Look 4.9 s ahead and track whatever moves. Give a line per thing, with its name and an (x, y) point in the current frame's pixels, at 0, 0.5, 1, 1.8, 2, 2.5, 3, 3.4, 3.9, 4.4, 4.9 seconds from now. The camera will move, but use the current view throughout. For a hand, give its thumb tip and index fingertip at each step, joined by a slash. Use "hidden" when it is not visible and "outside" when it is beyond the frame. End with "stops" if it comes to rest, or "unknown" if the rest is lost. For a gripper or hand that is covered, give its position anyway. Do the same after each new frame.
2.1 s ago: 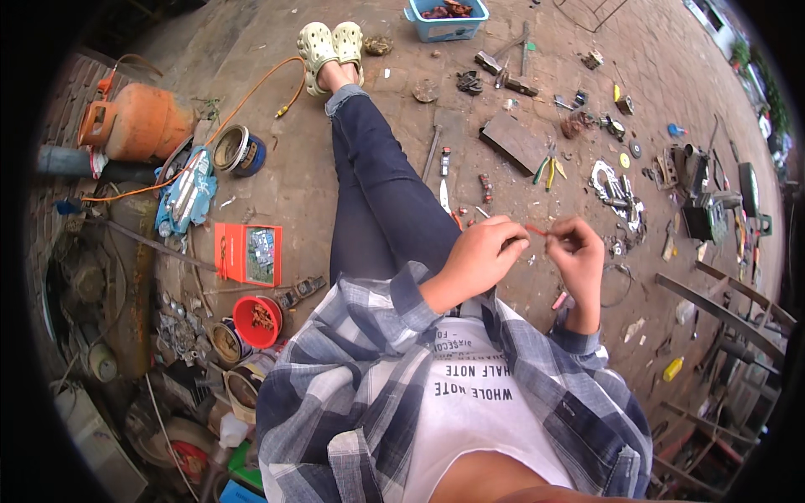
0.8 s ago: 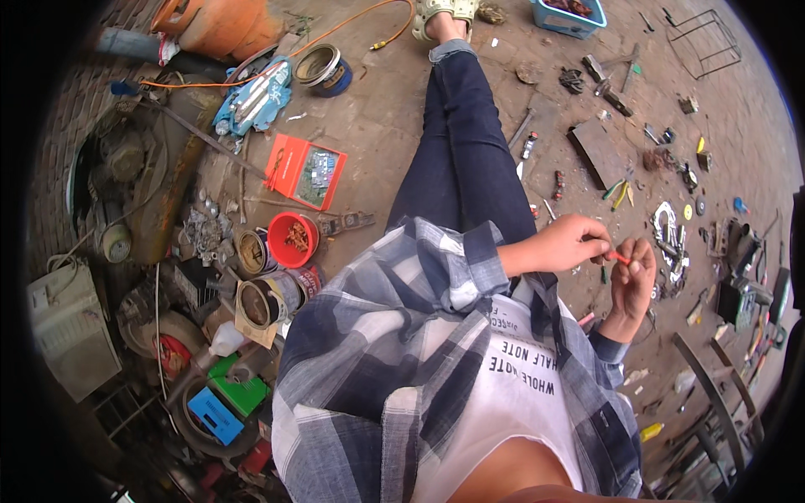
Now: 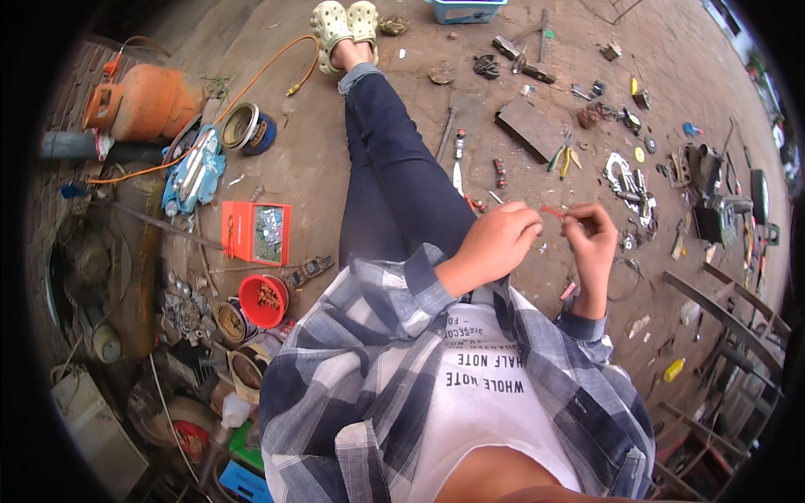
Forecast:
small red crayfish claw: (555, 213) (552, 211) (548, 224) (545, 239) (548, 207) (549, 213) (535, 223) (513, 253) (525, 262) (528, 265) (554, 253)
left hand: (535, 230)/(534, 228) (542, 236)/(541, 233) (533, 231)/(535, 227) (530, 228)/(535, 237) (529, 228)/(536, 230) (532, 235)/(538, 230) (526, 238)/(531, 243) (514, 225)/(512, 225) (522, 230)/(522, 229) (527, 249)/(531, 247) (541, 251)/(542, 250)
right hand: (566, 220)/(570, 217) (560, 222)/(567, 218) (557, 233)/(562, 229) (565, 247)/(566, 240) (559, 225)/(565, 220) (557, 226)/(566, 219) (550, 233)/(555, 226) (527, 264)/(533, 254) (540, 265)/(544, 260) (546, 265)/(553, 258) (566, 256)/(575, 249)

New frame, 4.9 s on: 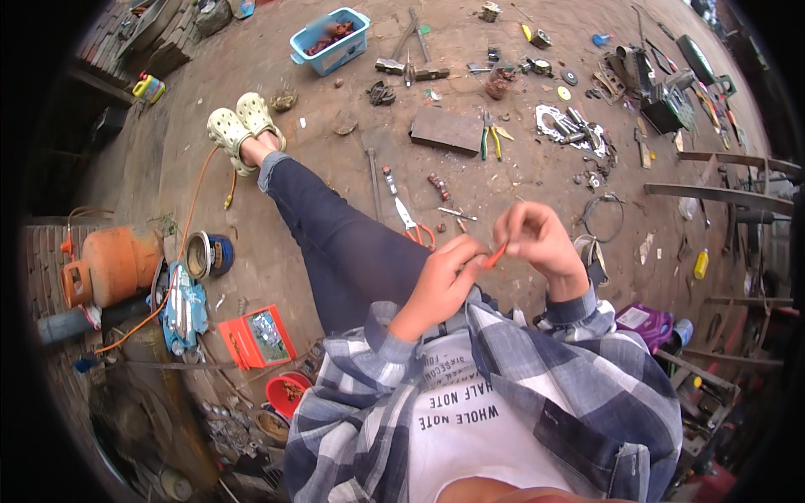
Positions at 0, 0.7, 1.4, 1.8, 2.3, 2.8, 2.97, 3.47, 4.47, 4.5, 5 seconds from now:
small red crayfish claw: (496, 255) (488, 227) (497, 235) (487, 268) (511, 241) (505, 209) (485, 249) (489, 278) (504, 221) (506, 231) (493, 285)
left hand: (484, 259)/(486, 257) (471, 246)/(470, 242) (481, 250)/(483, 251) (472, 245)/(472, 247) (477, 241)/(478, 244) (490, 259)/(488, 255) (475, 248)/(473, 245) (479, 251)/(475, 249) (500, 262)/(499, 259) (497, 260)/(496, 257) (485, 256)/(482, 253)
right hand: (508, 253)/(514, 242) (504, 226)/(504, 222) (509, 233)/(515, 224) (499, 262)/(504, 252) (512, 237)/(518, 229) (514, 221)/(522, 213) (506, 248)/(507, 240) (505, 258)/(510, 246) (523, 228)/(529, 224) (521, 232)/(525, 228) (510, 268)/(508, 258)

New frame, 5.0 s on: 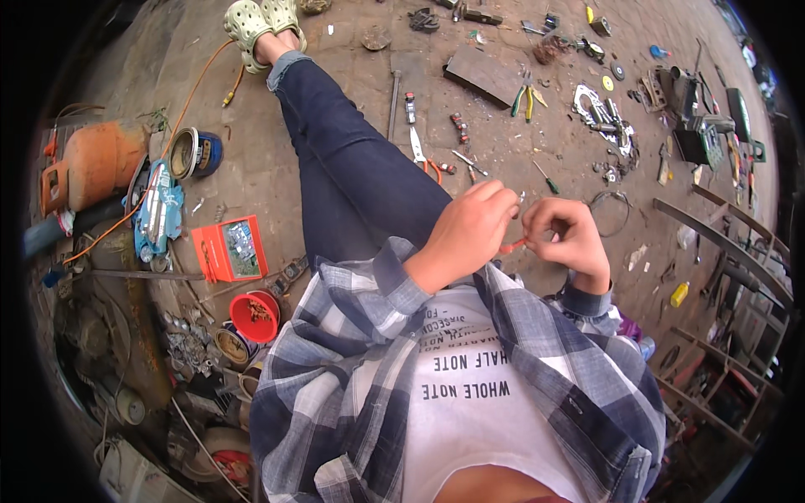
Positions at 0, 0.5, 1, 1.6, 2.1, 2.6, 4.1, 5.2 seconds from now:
small red crayfish claw: (512, 246) (544, 187) (535, 184) (511, 243) (530, 217) (538, 214) (537, 209) (546, 211)
left hand: (513, 214)/(509, 210) (518, 218)/(517, 218) (520, 224)/(521, 222) (511, 211)/(513, 205) (515, 212)/(517, 210) (515, 213)/(516, 210) (419, 458)/(438, 395) (560, 440)/(556, 405)
right hand: (533, 234)/(535, 224) (553, 198)/(559, 188) (549, 190)/(557, 183) (529, 232)/(532, 220) (542, 214)/(548, 208) (547, 213)/(553, 203) (547, 207)/(555, 199) (553, 211)/(560, 202)

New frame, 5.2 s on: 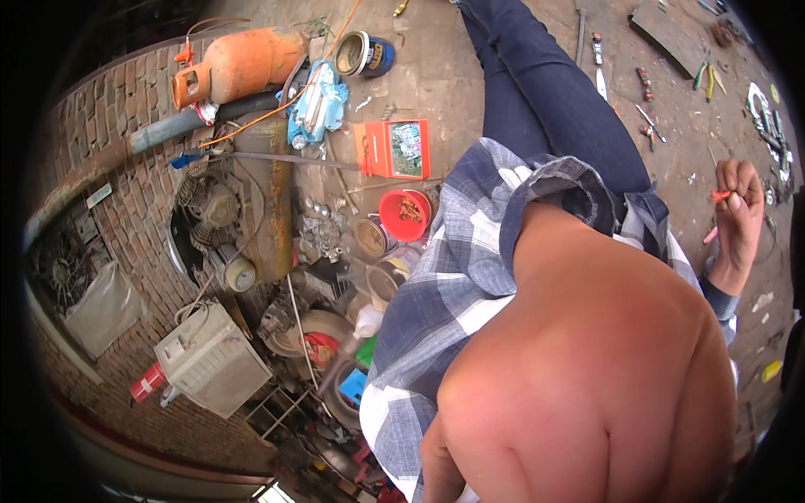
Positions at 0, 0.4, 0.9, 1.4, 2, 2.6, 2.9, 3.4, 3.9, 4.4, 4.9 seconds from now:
small red crayfish claw: (722, 195) (719, 192) (707, 195) (709, 184) (704, 182) (698, 174) (692, 170) (687, 170) (681, 160) (689, 187) (701, 260)
left hand: (682, 429)/(688, 392) (701, 437)/(709, 400) (689, 435)/(703, 395) (693, 439)/(716, 396) (648, 410)/(693, 382) unknown
right hand: (728, 197)/(735, 192) (729, 196)/(736, 192) (723, 200)/(732, 197) (724, 193)/(728, 185) (720, 189)/(726, 183) (713, 180)/(717, 173) (707, 177)/(712, 170) (702, 179)/(708, 176) (696, 170)/(701, 166) (692, 196)/(698, 190) (695, 267)/(704, 264)

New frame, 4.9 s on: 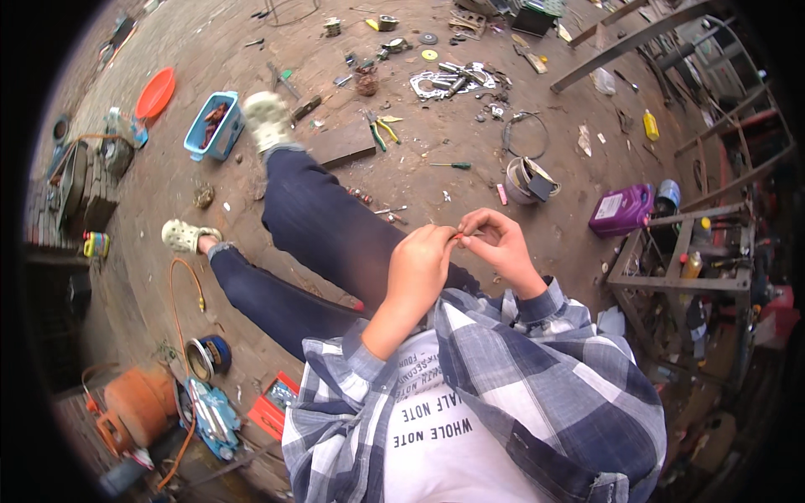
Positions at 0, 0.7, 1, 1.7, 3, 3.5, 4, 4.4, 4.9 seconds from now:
small red crayfish claw: (458, 235) (492, 214) hidden hidden (437, 134) (360, 116) (340, 128) stops
left hand: (455, 241)/(452, 235) (480, 220)/(484, 212) (481, 250)/(480, 250) (485, 250)/(484, 248) (428, 147)/(426, 132) (364, 125)/(350, 117) (342, 133)/(337, 130) (345, 138)/(340, 135) (343, 138)/(337, 137)
right hand: (465, 242)/(466, 232) (493, 177)/(494, 177) (493, 171)/(497, 169) (488, 172)/(493, 172) (445, 62)/(441, 77) (342, 132)/(345, 131) (332, 150)/(335, 145) (330, 162)/(331, 156) (328, 165)/(328, 160)

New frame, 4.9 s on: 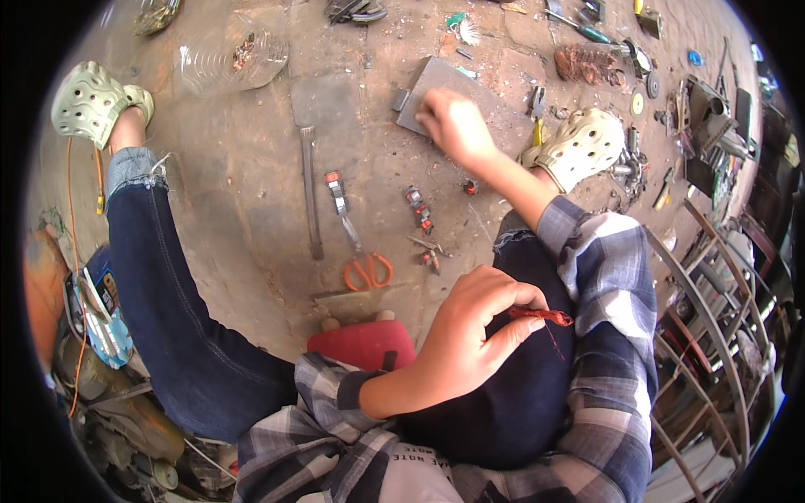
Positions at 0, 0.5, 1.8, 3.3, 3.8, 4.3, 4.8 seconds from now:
small red crayfish claw: (547, 316) (543, 310) (541, 301) (527, 273) (543, 259) stops
clear plastic container of shell scraps: (239, 60) (239, 60) (239, 60) (239, 60) (239, 60) (239, 60) (258, 78)
left hand: (540, 323)/(537, 311) (535, 316)/(534, 302) (533, 305)/(534, 291) (528, 277)/(520, 262) (533, 269)/(528, 257) (525, 253)/(526, 188) (264, 117)/(265, 111)
right hand: (420, 117)/(426, 107) (433, 113)/(443, 105) (473, 116)/(462, 126) (497, 170)/(480, 164) (543, 262)/(547, 255) (559, 250)/(556, 251) (565, 253)/(560, 253)

